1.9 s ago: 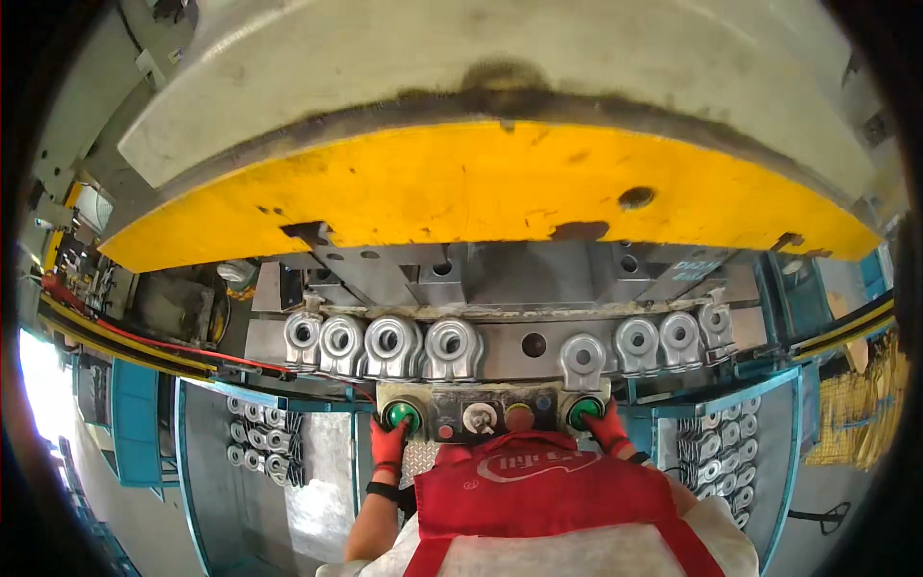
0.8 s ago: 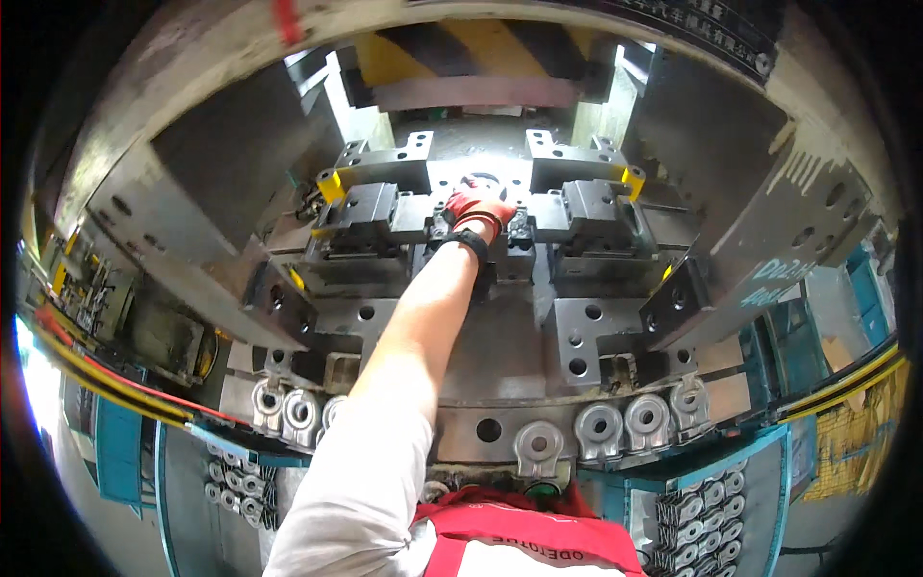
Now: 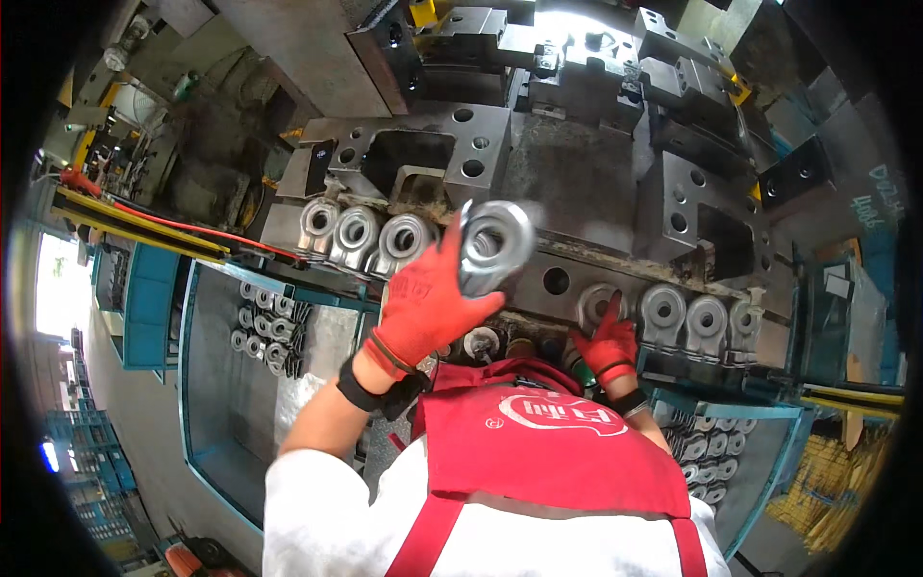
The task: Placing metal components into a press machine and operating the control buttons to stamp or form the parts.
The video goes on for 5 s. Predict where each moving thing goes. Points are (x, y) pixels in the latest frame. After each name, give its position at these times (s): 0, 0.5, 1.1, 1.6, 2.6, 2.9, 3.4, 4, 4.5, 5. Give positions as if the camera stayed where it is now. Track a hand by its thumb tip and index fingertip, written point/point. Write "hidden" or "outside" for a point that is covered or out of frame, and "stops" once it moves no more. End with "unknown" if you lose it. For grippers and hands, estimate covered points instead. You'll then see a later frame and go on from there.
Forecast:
silver ring-shaped metal bracket: (492, 244) (471, 257) stops
silver ring-shaped metal bracket: (598, 307) (599, 312) (607, 36) (602, 38) (593, 40) (593, 40) (593, 40) (593, 40) (588, 37) (600, 20)
left hand: (496, 297)/(456, 207) (484, 289)/(444, 240) (382, 287)/(356, 260) (364, 291)/(349, 270) (416, 334)/(382, 318) (418, 333)/(381, 317) (420, 332)/(381, 317) (433, 302)/(414, 280) (613, 57)/(583, 33) (614, 51)/(569, 10)
right hand: (572, 337)/(623, 294) (582, 334)/(633, 295) (600, 59)/(652, 24) (585, 44)/(584, 50) (595, 376)/(628, 357) (596, 373)/(629, 354) (595, 371)/(633, 354) (584, 374)/(619, 357) (574, 378)/(601, 355) (636, 338)/(680, 325)

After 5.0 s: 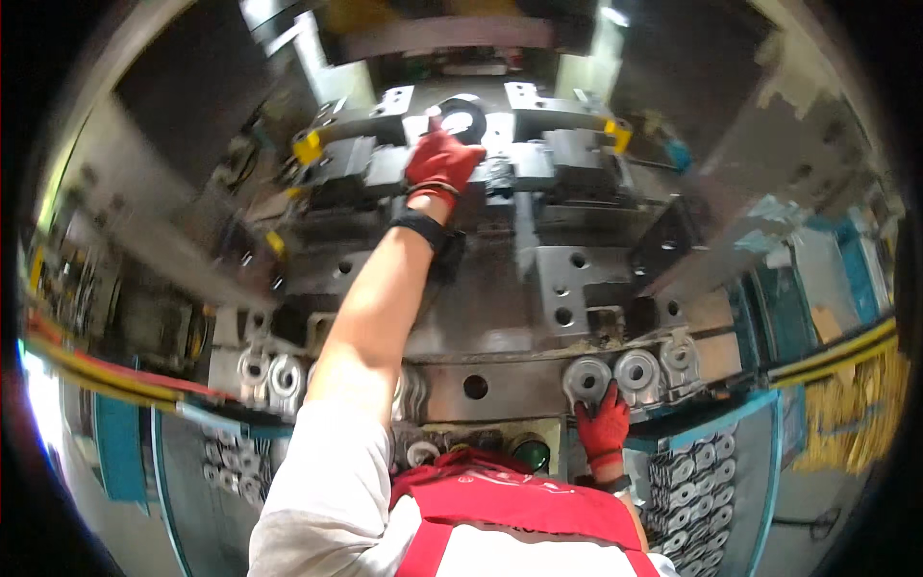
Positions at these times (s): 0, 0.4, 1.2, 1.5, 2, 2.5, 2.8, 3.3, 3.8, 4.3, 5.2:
silver ring-shaped metal bracket: (460, 121) (352, 387) (252, 365) stops
silver ring-shaped metal bracket: (587, 382) (574, 376) (494, 296) (464, 141) (462, 141) (461, 141) (461, 141) (461, 141) (461, 141) (461, 141) (477, 132)
left hand: (477, 151)/(430, 119) (373, 425)/(312, 368) (277, 383)/(239, 360) (259, 401)/(223, 386) (286, 442)/(254, 436) (359, 454)/(339, 440) (373, 453)/(333, 445) (369, 454)/(331, 441) (366, 453)/(331, 442) (390, 353)/(371, 297) (496, 160)/(450, 132)
right hand: (574, 408)/(614, 382) (572, 402)/(592, 354) (505, 344)/(521, 260) (455, 171)/(506, 126) (451, 150)/(456, 148) (555, 411)/(563, 386) (559, 444)/(584, 419) (539, 449)/(563, 424) (538, 449)/(568, 423) (531, 452)/(551, 424) (585, 412)/(623, 383)

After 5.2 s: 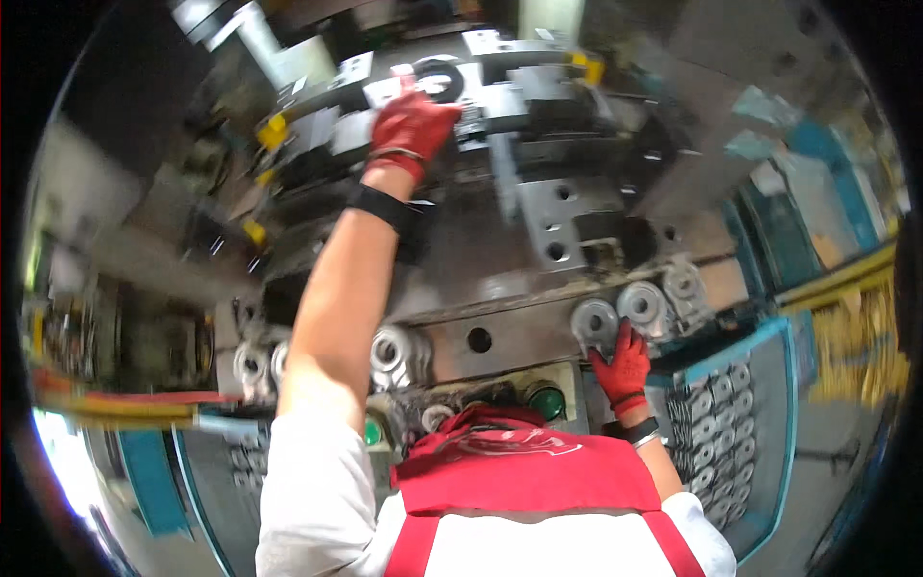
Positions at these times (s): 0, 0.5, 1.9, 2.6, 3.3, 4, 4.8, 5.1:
silver ring-shaped metal bracket: (437, 82) (331, 375) (252, 365) stops
silver ring-shaped metal bracket: (594, 325) (580, 320) hidden (425, 93) (425, 93) (424, 95) (424, 97) (423, 89)
left hand: (460, 106)/(409, 86) (358, 409)/(292, 371) (303, 418)/(274, 413) (384, 430)/(355, 426) (368, 426)/(345, 420) (368, 430)/(348, 426) (458, 102)/(419, 99) (450, 95)/(432, 98)
right hand: (594, 353)/(629, 318) (577, 341)/(604, 293) (417, 104)/(431, 99) (578, 377)/(595, 353) (542, 400)/(572, 366) (541, 402)/(570, 367) (620, 333)/(660, 294) (615, 337)/(654, 291)

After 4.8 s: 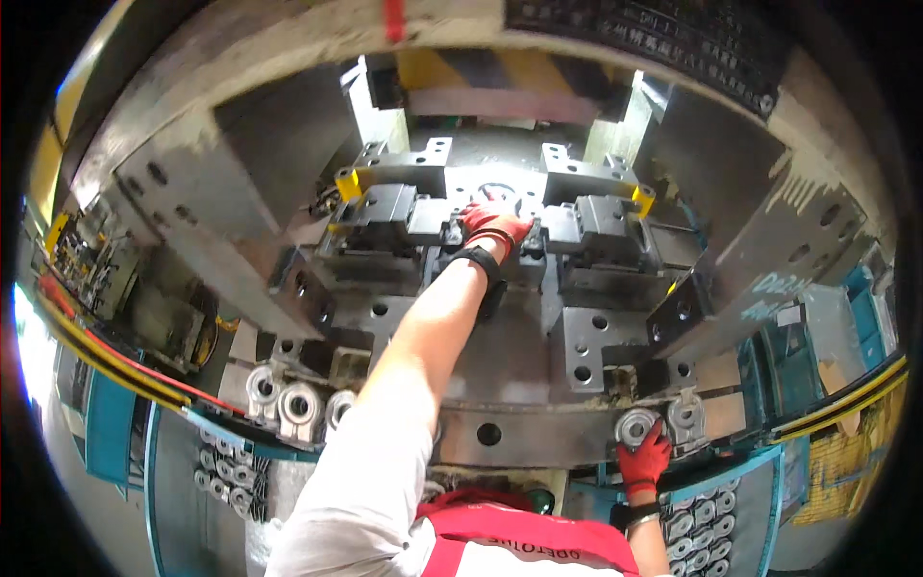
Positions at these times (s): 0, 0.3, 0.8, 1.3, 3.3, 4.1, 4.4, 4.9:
silver ring-shaped metal bracket: (496, 199) (497, 191) (424, 420) (407, 422) stops
silver ring-shaped metal bracket: (636, 428) (638, 431) (647, 423) (580, 442) (495, 200) stops
left hand: (525, 212)/(491, 200) (519, 205)/(502, 202) (435, 463)/(392, 384) (431, 449)/(386, 405) (372, 484)/(338, 471) (373, 481)/(338, 469) (364, 485)/(340, 473) (488, 247)/(457, 225)
right hand: (618, 450)/(663, 420) (613, 454)/(659, 416) (630, 443)/(670, 410) (574, 478)/(602, 411) (556, 495)/(576, 475) (558, 490)/(582, 468) (554, 491)/(579, 470) (545, 493)/(549, 476)

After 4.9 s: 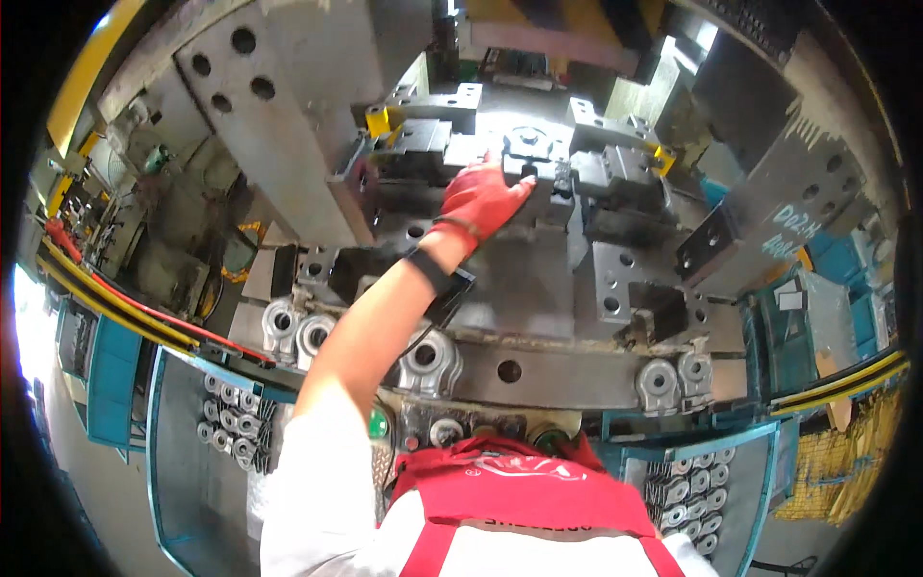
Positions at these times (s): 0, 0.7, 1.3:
silver ring-shaped metal bracket: (528, 141) (528, 124) (376, 330)
left hand: (524, 180)/(493, 159) (544, 147)/(518, 117) (399, 364)/(356, 309)

